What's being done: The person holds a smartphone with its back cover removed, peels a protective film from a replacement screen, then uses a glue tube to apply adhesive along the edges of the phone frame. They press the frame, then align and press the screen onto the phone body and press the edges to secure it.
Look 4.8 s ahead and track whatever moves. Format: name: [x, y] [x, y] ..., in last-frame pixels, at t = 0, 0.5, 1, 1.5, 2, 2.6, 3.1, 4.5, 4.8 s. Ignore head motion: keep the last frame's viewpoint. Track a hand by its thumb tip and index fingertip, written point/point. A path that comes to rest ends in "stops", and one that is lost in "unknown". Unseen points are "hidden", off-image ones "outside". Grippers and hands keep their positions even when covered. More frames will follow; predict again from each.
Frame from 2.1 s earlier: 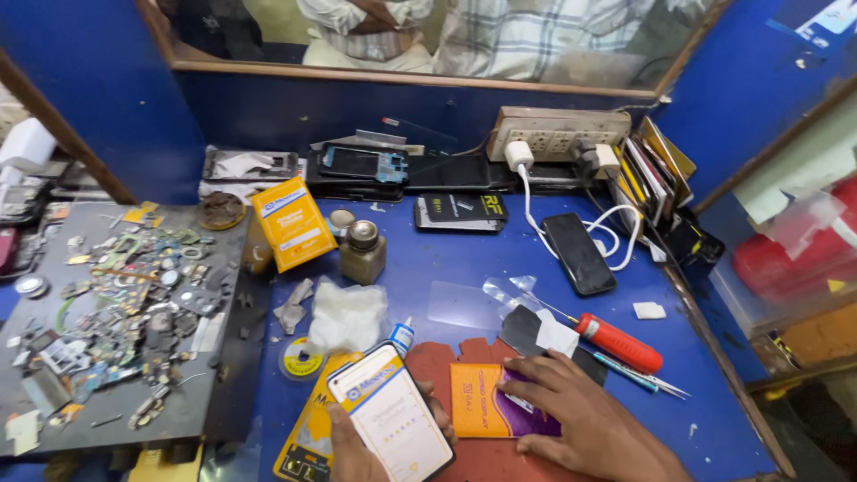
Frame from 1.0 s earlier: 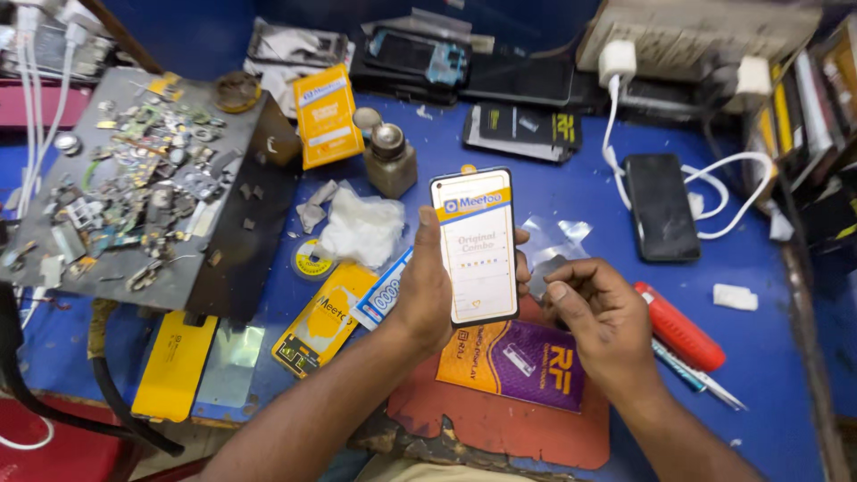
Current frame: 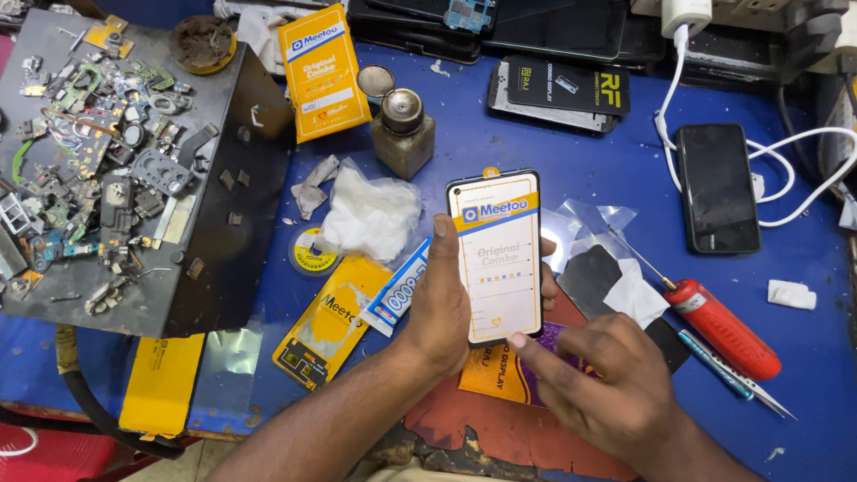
smartphone body with light blue frame: [497, 257] [505, 259] [499, 255] [506, 262] [528, 289] [538, 294] [574, 325] [546, 447] [514, 465]
Meetoo replacement screen: [497, 257] [505, 259] [499, 255] [506, 262] [528, 289] [538, 294] [573, 327] [546, 442] [514, 463]
left hand: [431, 215]/[541, 243] [444, 215]/[554, 245] [436, 212]/[545, 240] [443, 215]/[558, 248] [465, 236]/[583, 277] [479, 239]/[589, 269] [522, 281]/[600, 320] outside/[516, 415] outside/[506, 430]
right hand: [544, 368]/[521, 342] [593, 328]/[590, 304] [549, 377]/[520, 347] [587, 336]/[581, 318] [623, 329]/[624, 298] [614, 340]/[599, 292] [633, 329]/[628, 265] [590, 437]/[590, 393] [567, 465]/[560, 413]

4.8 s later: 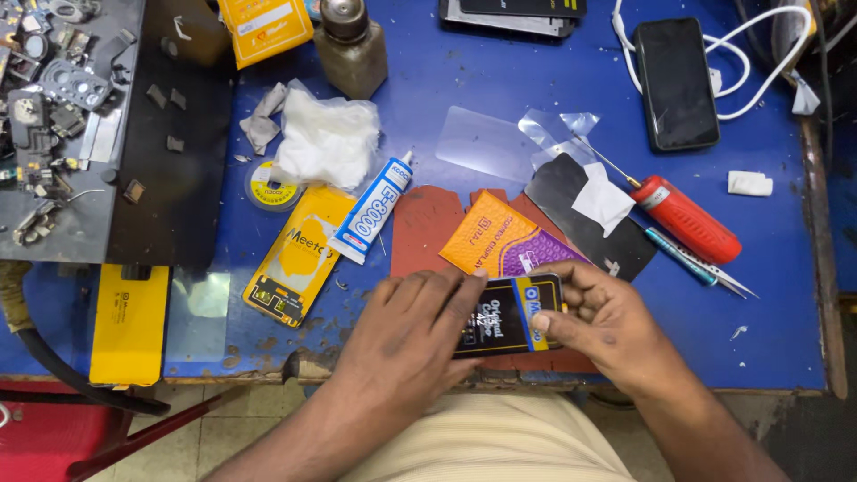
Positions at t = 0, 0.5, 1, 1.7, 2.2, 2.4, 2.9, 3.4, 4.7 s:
smartphone body with light blue frame: [493, 319] [395, 284] [481, 301] [482, 292] [482, 292] [486, 291] [489, 301] [485, 300] [465, 284]
Meetoo replacement screen: [493, 317] [392, 281] [475, 299] [482, 287] [483, 285] [489, 282] [493, 266] [474, 276] [456, 250]
orange and purple display box: [516, 250] [527, 267] [610, 193] [577, 174] [601, 134] [609, 127] stops
left hand: [474, 373]/[479, 274] [391, 340]/[356, 235] [468, 354]/[466, 259] [476, 339]/[469, 250] [478, 338]/[471, 248] [482, 334]/[477, 242] [478, 301]/[470, 256] [428, 306]/[447, 268] [385, 265]/[391, 232]
right hand: [541, 317]/[533, 278] [529, 320]/[530, 255] [608, 247]/[634, 180] [585, 223]/[606, 161] [598, 193]/[629, 120] [605, 209]/[623, 149] [606, 200]/[620, 136] [520, 316]/[501, 262] [512, 259]/[504, 231]

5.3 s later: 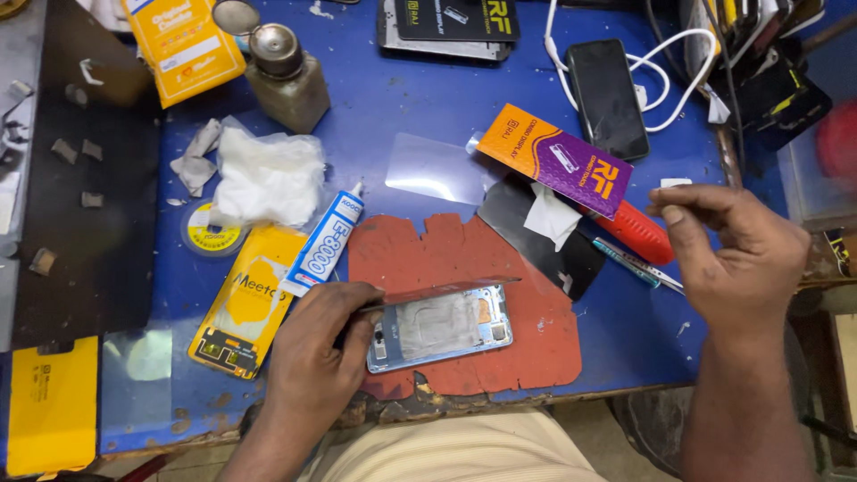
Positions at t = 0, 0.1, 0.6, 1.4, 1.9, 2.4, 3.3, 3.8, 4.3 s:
Meetoo replacement screen: [442, 291] [444, 291] [442, 291] [448, 290] [447, 288] [449, 282] [452, 269] [449, 264] [432, 261]
orange and purple display box: [553, 159] [553, 159] [553, 159] [537, 141] [447, 127] stops
red-handled screwdriver: [633, 230] [633, 230] [641, 225] [651, 207] [451, 246] [449, 259] [458, 248] [453, 243] [429, 244]
left hand: [370, 316]/[371, 296] [375, 315]/[373, 295] [378, 310]/[378, 288] [371, 314]/[367, 298] [366, 315]/[358, 302] [366, 304]/[359, 283] [346, 303]/[328, 266] [330, 322]/[318, 268] [312, 339]/[300, 298]
right hand: [674, 207]/[675, 191] [675, 200]/[679, 190] [623, 246]/[643, 190] [656, 240]/[668, 178] [459, 269]/[445, 219] [471, 255]/[444, 233] [501, 214]/[483, 197] [490, 227]/[471, 217] [501, 208]/[483, 201]

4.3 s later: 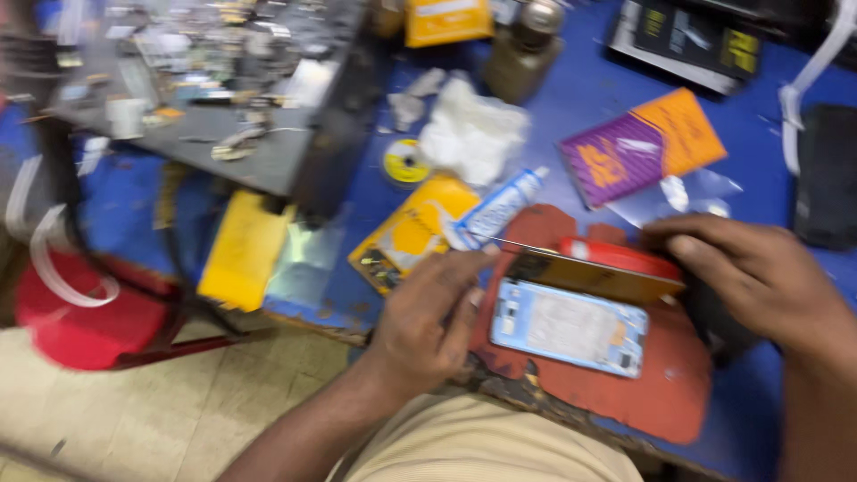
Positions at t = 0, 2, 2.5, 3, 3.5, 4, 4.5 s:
crumpled black glue tube: hidden hidden hidden outside outside [592, 440] [609, 426]
left hand: [473, 292]/[487, 253] outside outside outside outside [581, 442]/[592, 419] [583, 451]/[596, 414]

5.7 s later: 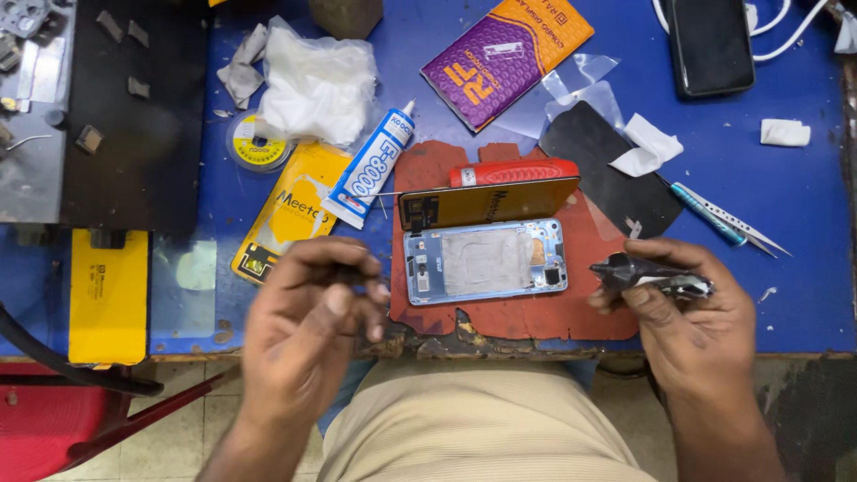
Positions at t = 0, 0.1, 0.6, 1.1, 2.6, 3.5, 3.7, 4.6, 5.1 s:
Meetoo replacement screen: [487, 204] [487, 204] [487, 204] [499, 190] [506, 190] stops
crumpled black glue tube: [652, 277] [641, 276] [524, 253] [437, 231] [436, 233] [438, 255] [438, 258] [443, 276] [447, 280]
left hand: [337, 291]/[346, 267] [362, 287]/[375, 272] [366, 266]/[347, 208] [403, 304]/[359, 166] [405, 289]/[370, 158] [405, 293]/[369, 160] [402, 294]/[370, 159] [397, 294]/[373, 161] [370, 279]/[371, 160]
right hand: [636, 286]/[637, 252] [629, 292]/[629, 259] [516, 263]/[529, 236] [450, 242]/[437, 204] [446, 249]/[434, 209] [451, 276]/[440, 229] [449, 273]/[440, 232] [449, 285]/[442, 250] [454, 289]/[443, 253]

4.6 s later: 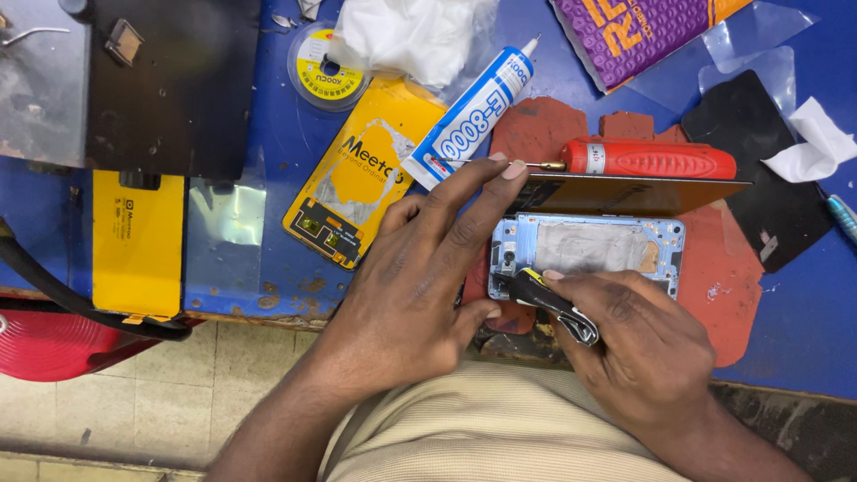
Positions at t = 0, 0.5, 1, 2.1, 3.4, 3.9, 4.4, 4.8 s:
Meetoo replacement screen: [624, 195] [624, 193] [625, 190] [637, 184] stops
crumpled black glue tube: [550, 303] [554, 308] [556, 311] [581, 288] [591, 280] [592, 278] [600, 279] [607, 279]
left hand: [494, 317]/[515, 167] [464, 295]/[513, 165] [472, 289]/[516, 163] [476, 283]/[533, 160] [478, 281]/[538, 157] stops
right hand: [550, 310]/[559, 277] [555, 315]/[560, 280] [559, 314]/[558, 276] [597, 309]/[573, 262] [607, 304]/[582, 256] [607, 300]/[583, 253] [613, 299]/[592, 256] [620, 303]/[600, 257]

